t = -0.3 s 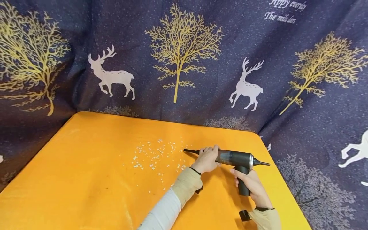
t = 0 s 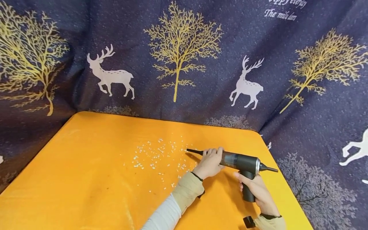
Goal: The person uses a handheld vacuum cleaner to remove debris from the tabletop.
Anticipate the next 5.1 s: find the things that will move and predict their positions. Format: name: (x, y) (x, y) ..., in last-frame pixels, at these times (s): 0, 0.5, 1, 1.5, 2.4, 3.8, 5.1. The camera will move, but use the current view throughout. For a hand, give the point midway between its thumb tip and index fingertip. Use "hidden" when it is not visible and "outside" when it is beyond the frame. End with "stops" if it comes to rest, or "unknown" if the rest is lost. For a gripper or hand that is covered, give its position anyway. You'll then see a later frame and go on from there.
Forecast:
black handheld vacuum cleaner: (239, 162) (249, 172) (264, 192) (264, 196) (258, 191) (242, 188) (236, 182)
left hand: (224, 159) (232, 168) (244, 189) (245, 195) (240, 192) (226, 190) (220, 183)
right hand: (236, 174) (245, 186) (261, 207) (262, 212) (257, 206) (244, 202) (236, 197)

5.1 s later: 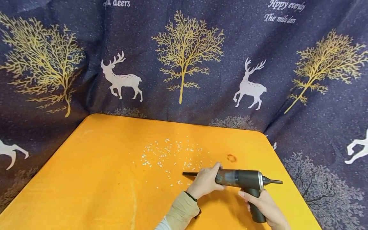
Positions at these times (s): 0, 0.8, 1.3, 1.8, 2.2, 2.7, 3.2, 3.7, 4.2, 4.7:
black handheld vacuum cleaner: (240, 179) (235, 176) (235, 174) (234, 173) (234, 171) (233, 169) (230, 168) (235, 171) (242, 174) (246, 175)
left hand: (225, 180) (221, 174) (221, 174) (221, 172) (221, 171) (220, 168) (218, 167) (220, 170) (226, 175) (230, 176)
right hand: (241, 193) (235, 189) (235, 187) (234, 185) (233, 184) (232, 182) (230, 180) (235, 183) (243, 186) (247, 188)

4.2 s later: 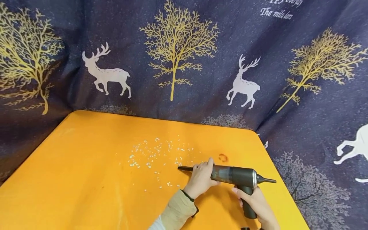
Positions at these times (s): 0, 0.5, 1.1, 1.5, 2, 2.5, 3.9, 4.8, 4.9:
black handheld vacuum cleaner: (233, 176) (238, 177) (234, 175) (232, 175) (231, 174) (229, 174) (227, 174) (239, 186) (236, 187)
left hand: (217, 177) (221, 178) (219, 176) (217, 175) (217, 174) (216, 172) (215, 172) (219, 188) (218, 187)
right hand: (234, 188) (238, 190) (234, 189) (232, 188) (231, 187) (229, 186) (228, 187) (238, 201) (237, 200)

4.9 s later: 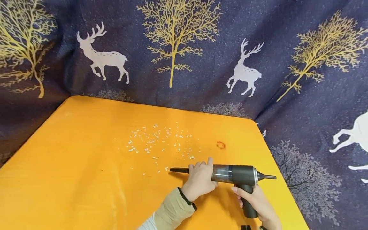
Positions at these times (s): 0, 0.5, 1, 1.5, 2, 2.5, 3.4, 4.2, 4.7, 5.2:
black handheld vacuum cleaner: (233, 174) (224, 172) (224, 173) (219, 174) (214, 171) (210, 167) (211, 164) (218, 167) (220, 167) (225, 172)
left hand: (215, 174) (207, 172) (208, 172) (202, 175) (198, 171) (194, 166) (196, 163) (201, 165) (203, 167) (206, 170)
right hand: (233, 186) (225, 184) (224, 185) (220, 186) (215, 183) (210, 180) (211, 178) (217, 181) (219, 181) (222, 187)

